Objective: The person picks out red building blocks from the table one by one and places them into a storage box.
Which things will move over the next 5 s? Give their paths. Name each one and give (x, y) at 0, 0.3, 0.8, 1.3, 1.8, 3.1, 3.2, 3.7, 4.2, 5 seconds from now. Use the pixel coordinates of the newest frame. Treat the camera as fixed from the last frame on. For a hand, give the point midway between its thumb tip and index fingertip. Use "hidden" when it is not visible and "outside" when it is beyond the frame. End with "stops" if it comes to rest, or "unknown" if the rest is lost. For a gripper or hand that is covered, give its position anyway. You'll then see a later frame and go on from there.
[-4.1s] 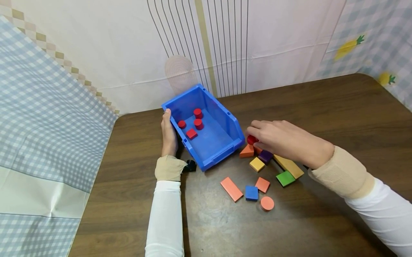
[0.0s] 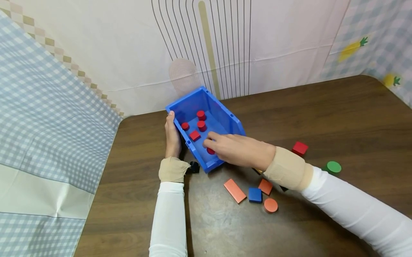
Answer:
red cylinder block: (211, 150) (209, 149) (206, 148) (204, 148) (202, 150) stops
right hand: (213, 151) (210, 150) (206, 149) (203, 149) (203, 152) (200, 154) (199, 154) (198, 152) (199, 149) (211, 151)

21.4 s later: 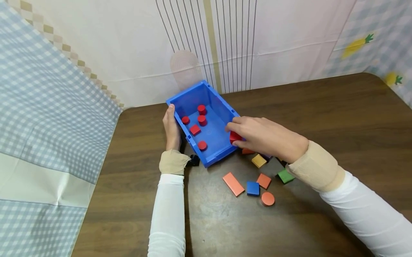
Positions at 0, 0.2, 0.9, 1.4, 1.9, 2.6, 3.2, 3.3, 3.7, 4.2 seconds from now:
red cube block: (236, 137) (233, 137) (225, 134) (221, 134) (218, 134) (215, 134) (212, 135) (211, 135) stops
right hand: (234, 141) (232, 140) (225, 138) (219, 137) (217, 138) (214, 137) (210, 133) (210, 133) (209, 134) (209, 137)

